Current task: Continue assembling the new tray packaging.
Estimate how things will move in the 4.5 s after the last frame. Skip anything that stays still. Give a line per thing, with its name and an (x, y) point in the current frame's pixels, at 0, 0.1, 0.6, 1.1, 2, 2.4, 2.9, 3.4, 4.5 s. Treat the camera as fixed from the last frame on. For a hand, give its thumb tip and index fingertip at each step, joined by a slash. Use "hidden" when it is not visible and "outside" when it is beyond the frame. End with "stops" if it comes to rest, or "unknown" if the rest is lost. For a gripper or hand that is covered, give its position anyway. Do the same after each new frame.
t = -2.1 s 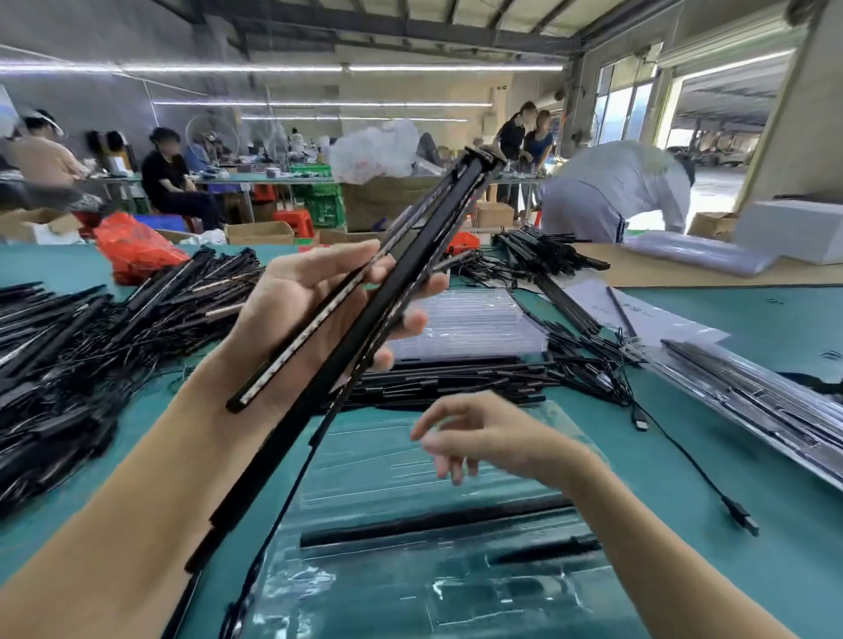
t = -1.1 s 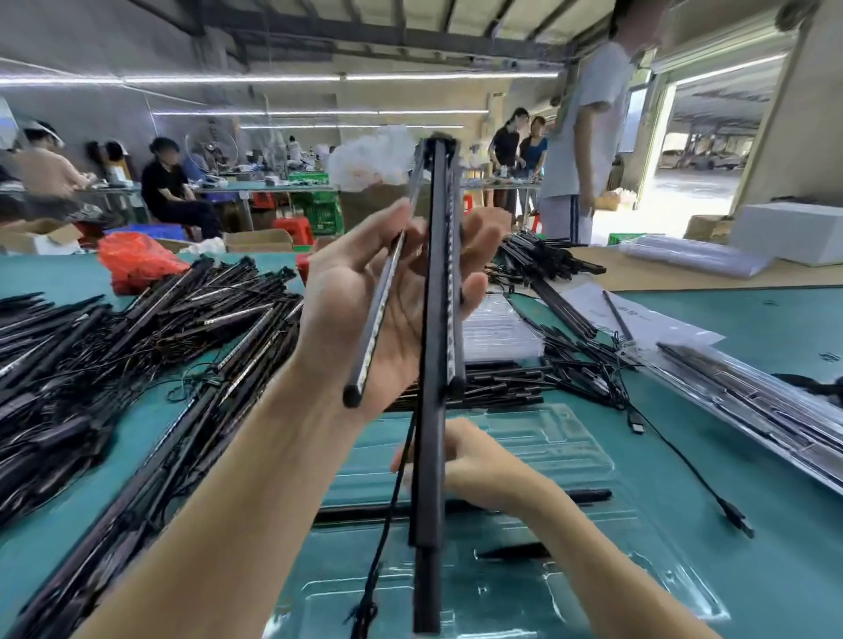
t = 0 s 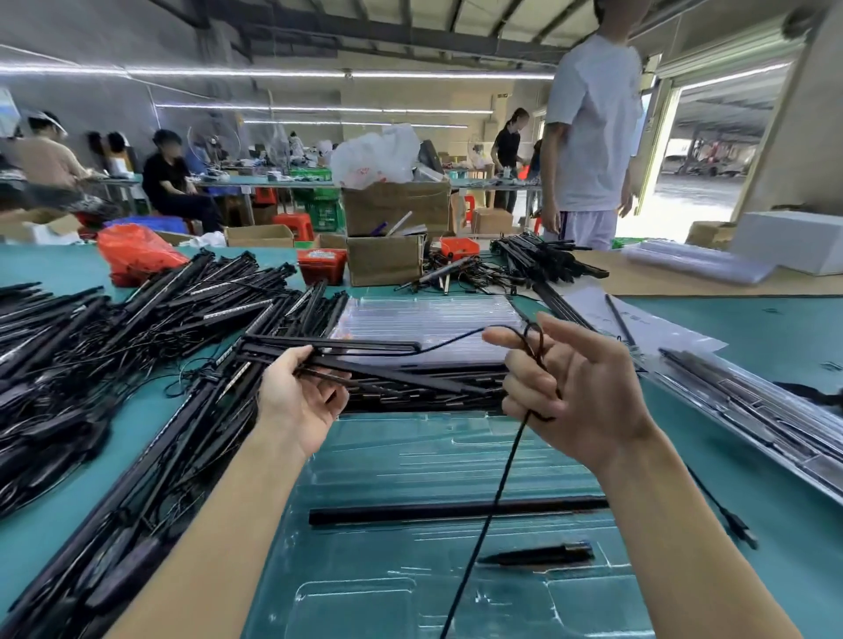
black folding LED lamp bars: (356, 362) (361, 372) (371, 403) (380, 412) (365, 392) (357, 390) (358, 457) (356, 469) (370, 414)
black cable with inline controller: (529, 402) (522, 382) (489, 401) (527, 261) (553, 385) (549, 375) (561, 325) (560, 209) (579, 452)
left hand: (316, 348)/(337, 348) (326, 354)/(339, 353) (347, 389)/(366, 384) (360, 392)/(349, 378) (328, 391)/(347, 384) (330, 393)/(338, 390) (306, 384)/(322, 396) (314, 379)/(353, 400) (333, 397)/(348, 396)
right hand: (530, 322)/(478, 336) (531, 331)/(481, 315) (467, 378)/(396, 344) (508, 242)/(456, 208) (526, 350)/(536, 369) (530, 344)/(551, 358) (551, 309)/(542, 297) (560, 193)/(546, 176) (551, 437)/(585, 449)

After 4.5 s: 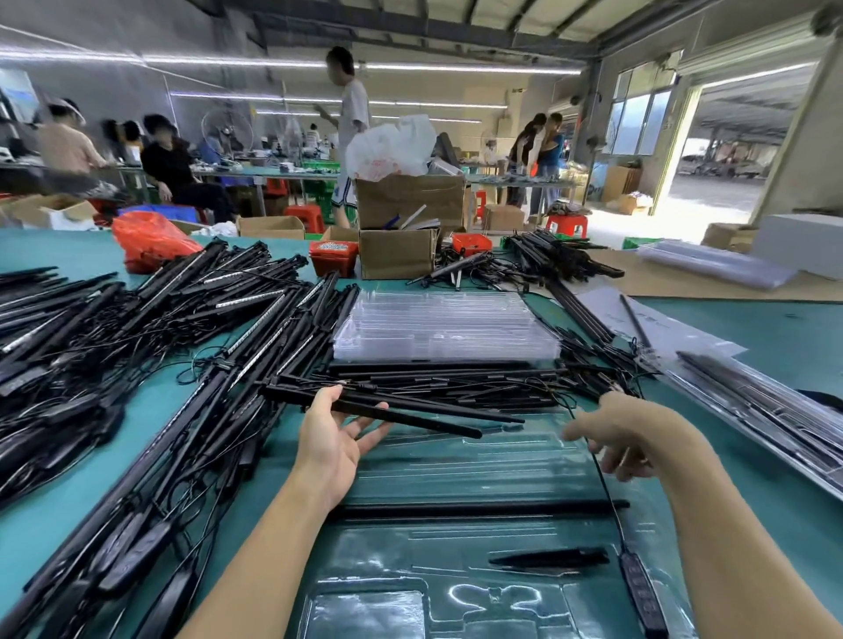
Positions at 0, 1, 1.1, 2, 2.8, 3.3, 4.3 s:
black folding LED lamp bars: (382, 408) (390, 410) (389, 411) (389, 413) (389, 410) (392, 401) (438, 475)
black cable with inline controller: (593, 455) (638, 203) (591, 191) (532, 442) (532, 446) (544, 463) (638, 490)
left hand: (345, 390)/(360, 389) (344, 388)/(359, 388) (345, 388)/(360, 387) (349, 391)/(370, 395) (346, 390)/(366, 394) (337, 382)/(362, 385) (357, 430)/(361, 435)
right hand: (565, 438)/(600, 451) (641, 196)/(619, 178) (605, 196)/(595, 180) (528, 431)/(535, 360) (598, 434)/(558, 405) (606, 425)/(596, 421) (648, 393)/(601, 421)

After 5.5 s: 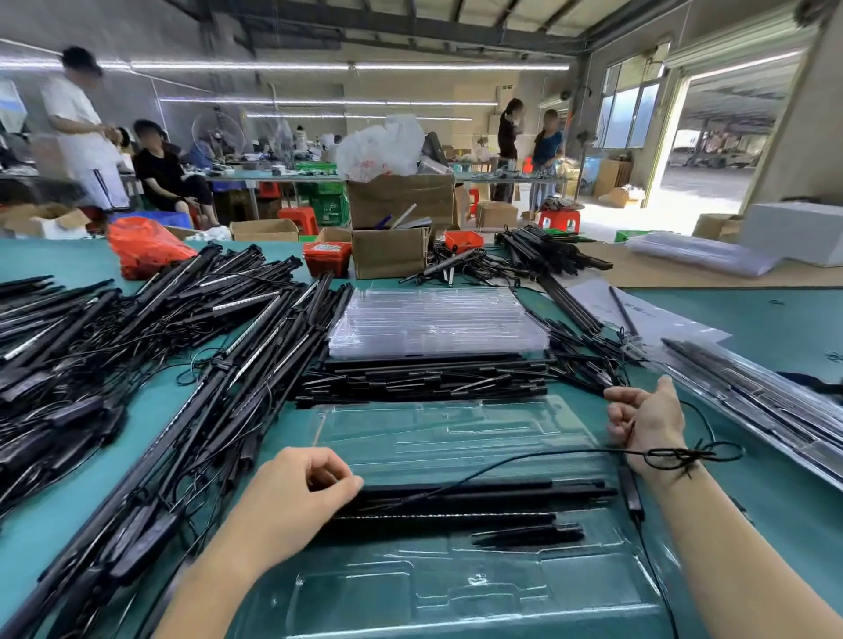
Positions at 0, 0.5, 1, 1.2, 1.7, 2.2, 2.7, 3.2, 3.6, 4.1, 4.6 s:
black folding LED lamp bars: (441, 507) (444, 516) (446, 519) (446, 520) (447, 522) (443, 522) (447, 526) (446, 534) (438, 537) (438, 531) (440, 529)
black cable with inline controller: (674, 457) (680, 463) (690, 468) (693, 469) (692, 467) (676, 440) (673, 445) (680, 454) (685, 454) (669, 421) (617, 369)
left hand: (365, 480)/(359, 486) (356, 484)/(362, 489) (354, 487)/(355, 506) (357, 490)/(355, 509) (407, 546)/(393, 540) (398, 527)/(407, 525) (392, 533)/(404, 521) (386, 469)/(394, 468) (395, 444)/(381, 419) (401, 441)/(383, 427) (444, 429)/(426, 477)
right hand: (665, 376)/(609, 395) (641, 368)/(590, 394) (649, 375)/(597, 395) (652, 377)/(601, 395) (650, 377)/(600, 396) (606, 355)/(567, 399) (585, 364)/(558, 408) (588, 367)/(562, 409) (584, 367)/(560, 409) (557, 349)/(576, 400) (508, 303)/(547, 366)

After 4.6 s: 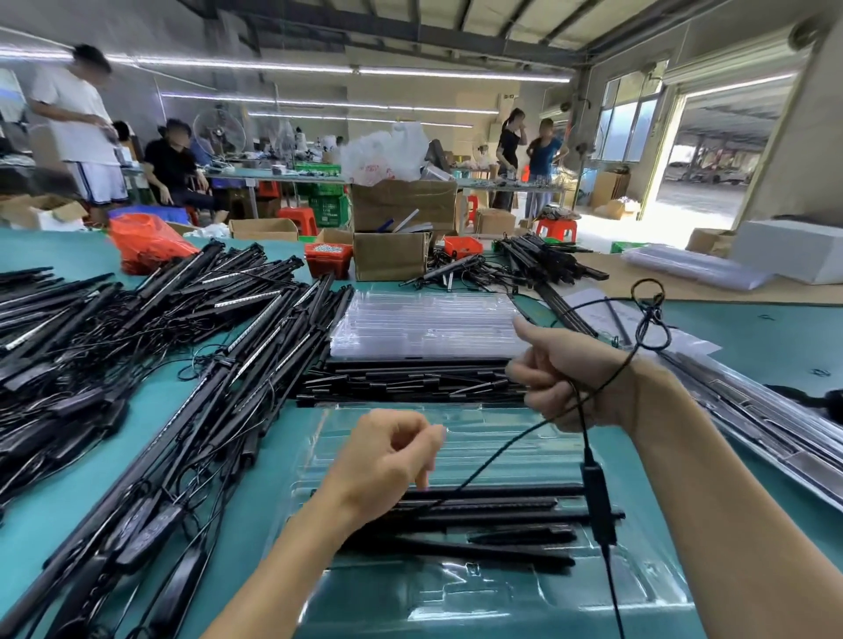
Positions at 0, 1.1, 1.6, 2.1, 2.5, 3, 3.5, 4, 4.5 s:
black cable with inline controller: (613, 375) (516, 391) (563, 401) (564, 420) (561, 430) stops
left hand: (446, 428)/(428, 474) (376, 300)/(357, 315) (433, 417)/(405, 410) (465, 561)/(456, 531) (470, 602)/(498, 582) (488, 597)/(498, 597) (479, 593)/(516, 587) (468, 585)/(514, 565) (477, 581)/(513, 564)
right hand: (510, 309)/(546, 371) (522, 385)/(530, 388) (553, 367)/(542, 372) (538, 385)/(530, 386) (533, 394)/(528, 395) stops

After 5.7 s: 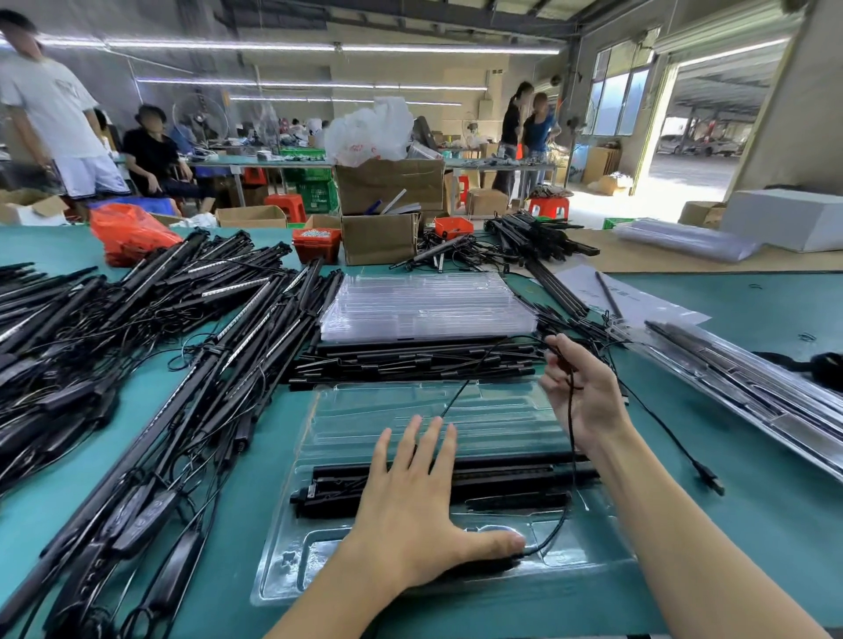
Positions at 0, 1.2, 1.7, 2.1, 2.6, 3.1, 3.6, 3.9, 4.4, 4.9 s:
black cable with inline controller: (569, 402) (520, 399) (528, 408) (527, 402) (553, 383) (571, 407) (578, 459) (574, 479) (584, 440) (572, 461)
left hand: (522, 541)/(455, 416) (495, 389)/(496, 383) (519, 417)/(510, 423) (503, 394)/(496, 399) (429, 388)/(424, 374) (377, 432)/(350, 404) (396, 441)/(346, 404) (414, 447)/(346, 402) (419, 460)/(357, 406) (409, 450)/(369, 402)
right hand: (556, 340)/(542, 339) (502, 401)/(519, 393) (522, 402)/(525, 406) (524, 405)/(529, 406) (550, 359)/(549, 365) (564, 356)/(559, 369) (537, 422)/(515, 434) (526, 452)/(560, 464) (552, 388)/(541, 413) (534, 415)/(519, 445)

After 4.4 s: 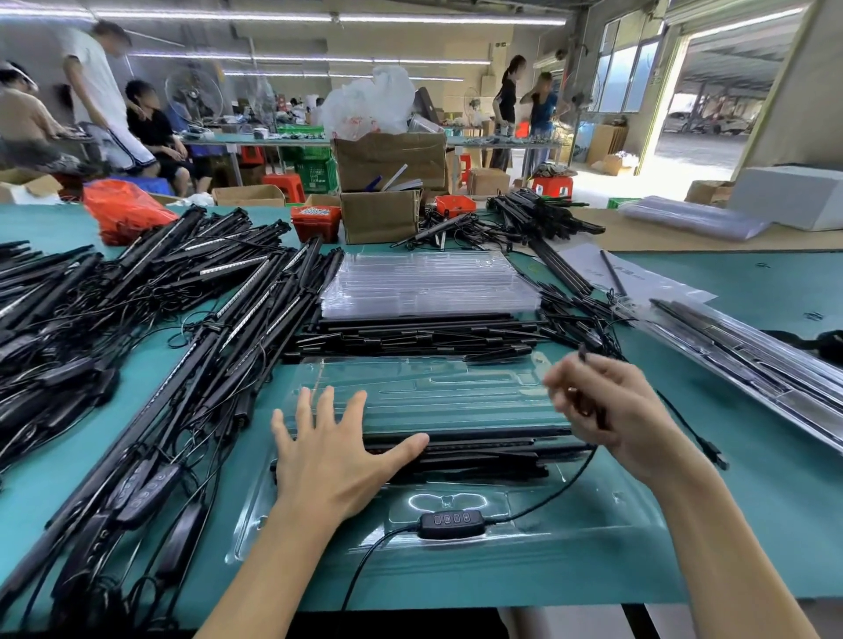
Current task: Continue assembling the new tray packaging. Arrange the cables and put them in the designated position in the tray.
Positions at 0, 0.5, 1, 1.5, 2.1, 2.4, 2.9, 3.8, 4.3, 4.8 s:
black cable with inline controller: (590, 415) (577, 436) (581, 416) (561, 424) (585, 399) (580, 422) (552, 499) (556, 514) (559, 511) (562, 509)
left hand: (423, 436)/(360, 383) (412, 426)/(372, 380) (423, 465)/(424, 451) (433, 469)/(426, 451) (428, 446)/(426, 394) (436, 449)/(425, 392) stops
right hand: (558, 363)/(546, 388) (539, 391)/(523, 421) (544, 372)/(531, 379) (525, 380)/(516, 397) (586, 337)/(543, 338) (587, 357)/(535, 397) (531, 503)/(539, 467) (524, 522)/(553, 484) (549, 522)/(556, 477) (542, 517)/(559, 488)

